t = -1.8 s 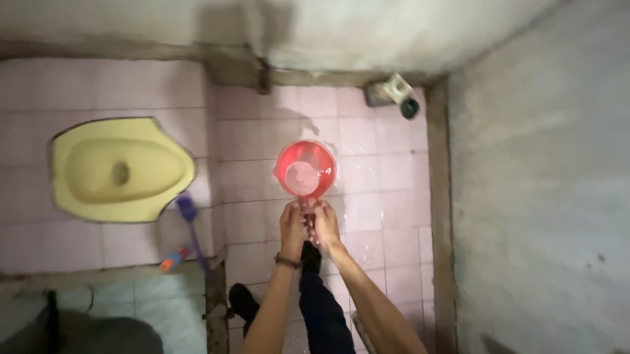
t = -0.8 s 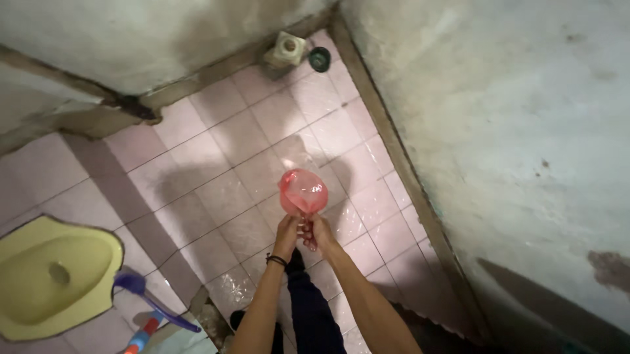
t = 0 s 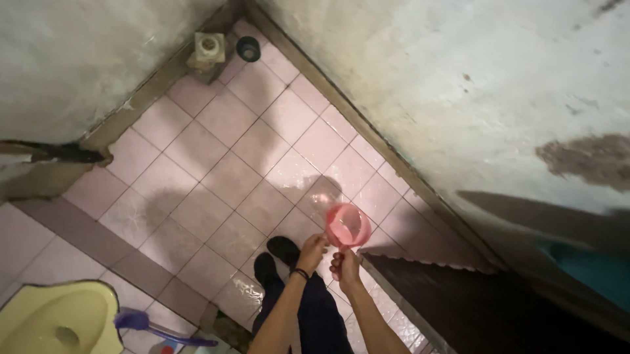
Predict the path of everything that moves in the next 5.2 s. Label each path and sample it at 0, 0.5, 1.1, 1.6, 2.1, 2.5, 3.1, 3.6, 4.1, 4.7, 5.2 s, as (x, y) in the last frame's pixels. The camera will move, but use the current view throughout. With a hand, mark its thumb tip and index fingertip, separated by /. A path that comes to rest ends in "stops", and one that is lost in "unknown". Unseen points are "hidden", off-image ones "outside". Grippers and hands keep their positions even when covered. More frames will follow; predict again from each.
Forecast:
red plastic water scoop: (348, 227) (370, 235) (364, 212) (324, 232) (269, 227) (196, 293) outside outside outside outside (117, 251)
left hand: (324, 236)/(328, 237) (337, 248)/(337, 242) (332, 242)/(334, 239) (301, 256)/(307, 248) (253, 271)/(260, 262) (213, 325)/(220, 311) outside outside outside outside (150, 274)/(153, 268)
right hand: (343, 247)/(342, 253) (349, 250)/(351, 247) (342, 254)/(351, 244) (322, 270)/(320, 266) (287, 260)/(286, 266) (236, 315)/(234, 319) outside outside outside outside (152, 266)/(156, 270)

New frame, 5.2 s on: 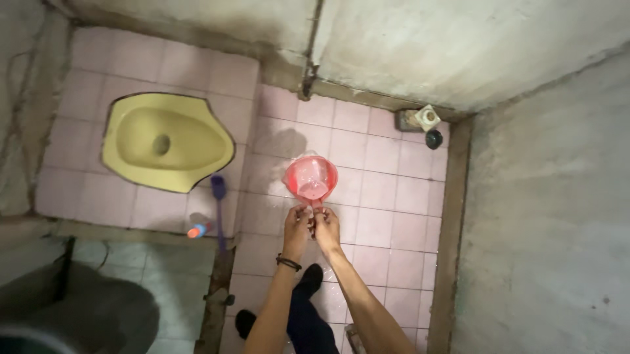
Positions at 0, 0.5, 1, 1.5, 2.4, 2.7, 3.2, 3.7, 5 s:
red plastic water scoop: (311, 180) (325, 179) (313, 159) (339, 195) (334, 212) (364, 243) (393, 280) (401, 317) (388, 261)
left hand: (308, 211)/(308, 208) (312, 207)/(313, 204) (295, 183)/(296, 180) (302, 196)/(303, 196) (306, 207)/(307, 205) (317, 220)/(318, 219) (369, 277)/(368, 277) (390, 312)/(384, 308) (382, 284)/(381, 288)
right hand: (317, 209)/(314, 212) (327, 207)/(322, 204) (309, 183)/(307, 182) (331, 211)/(329, 209) (330, 229)/(329, 230) (359, 246)/(354, 246) (380, 306)/(376, 298) (389, 311)/(385, 305) (385, 299)/(377, 293)

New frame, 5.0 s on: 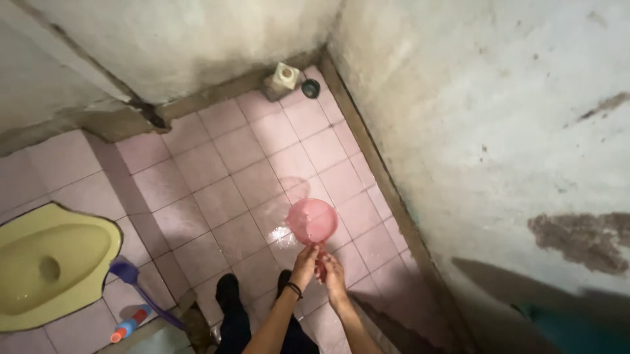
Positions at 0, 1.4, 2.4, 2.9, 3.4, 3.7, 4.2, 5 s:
red plastic water scoop: (312, 222) outside outside outside outside outside (128, 243) (166, 153)
left hand: (317, 246)/(322, 248) outside outside outside outside outside (160, 257)/(169, 250) (203, 163)/(213, 169)
right hand: (326, 256)/(319, 255) outside outside outside outside outside (163, 248)/(165, 262) (219, 159)/(221, 171)

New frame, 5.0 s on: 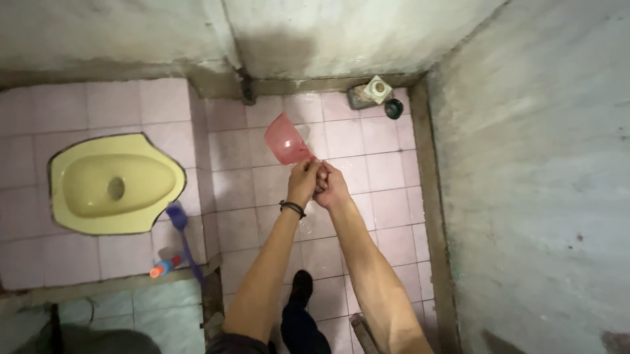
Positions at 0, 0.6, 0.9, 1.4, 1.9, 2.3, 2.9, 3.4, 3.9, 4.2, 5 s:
red plastic water scoop: (287, 140) (289, 158) (279, 187) (218, 236) (143, 294) outside outside outside outside outside outside
blue cleaner bottle with red label: (166, 265) (166, 265) (166, 265) (166, 265) (166, 265) (166, 265) (166, 265) (166, 265) (166, 265) (166, 265) (160, 243)
orange bottle cap: (156, 271) (156, 271) (156, 271) (156, 271) (156, 271) (156, 271) (156, 271) (156, 271) (156, 271) (156, 271) (151, 249)
left hand: (317, 160)/(321, 168) (318, 191)/(320, 192) (296, 223)/(300, 220) (229, 285)/(236, 277) outside/(184, 341) outside outside outside outside outside (193, 280)/(184, 277)
right hand: (325, 160)/(325, 172) (327, 189)/(328, 202) (305, 220)/(301, 235) (238, 288)/(231, 297) outside outside outside outside outside (186, 327)/(183, 321) (178, 240)/(167, 235)

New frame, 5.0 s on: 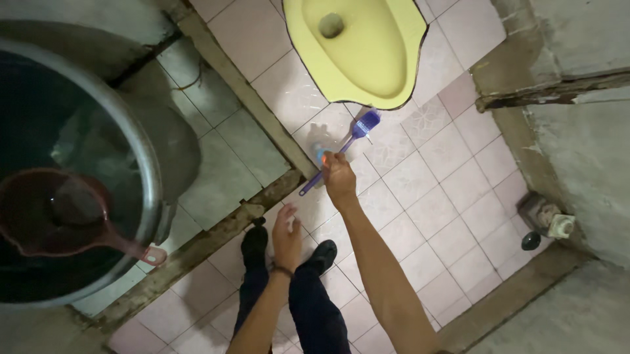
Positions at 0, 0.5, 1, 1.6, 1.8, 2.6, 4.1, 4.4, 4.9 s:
blue cleaner bottle with red label: (321, 154) (332, 195) outside hidden hidden outside outside outside outside
orange bottle cap: (326, 159) (353, 216) outside hidden hidden hidden hidden hidden hidden
left hand: (296, 219)/(290, 204) (337, 216)/(320, 188) outside outside outside outside outside outside outside
right hand: (325, 167)/(325, 151) (335, 211)/(339, 197) outside outside outside outside outside outside outside

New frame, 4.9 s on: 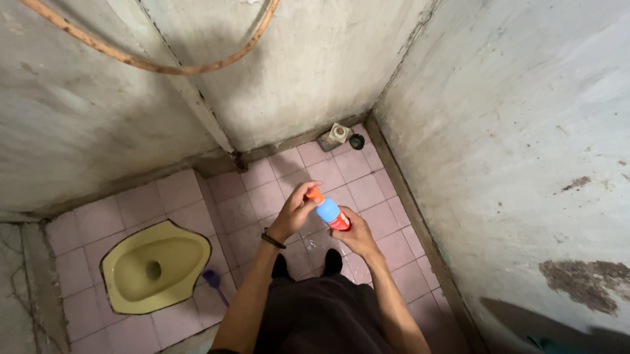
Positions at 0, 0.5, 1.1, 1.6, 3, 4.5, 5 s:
blue cleaner bottle with red label: (335, 216) (339, 221) (362, 203) (364, 181) (334, 208) (311, 212) (263, 194)
orange bottle cap: (315, 195) (312, 191) (300, 192) (297, 195) (287, 216) (268, 224) (227, 224)
left hand: (318, 199)/(319, 188) (320, 193)/(315, 193) (305, 189)/(301, 191) (302, 192)/(297, 194) (285, 210)/(285, 214) (266, 220)/(268, 224) (222, 221)/(226, 225)
right hand: (330, 234)/(331, 213) (334, 237)/(337, 217) (354, 204)/(362, 204) (355, 182)/(366, 188) (328, 205)/(337, 210) (303, 210)/(312, 216) (252, 194)/(264, 197)

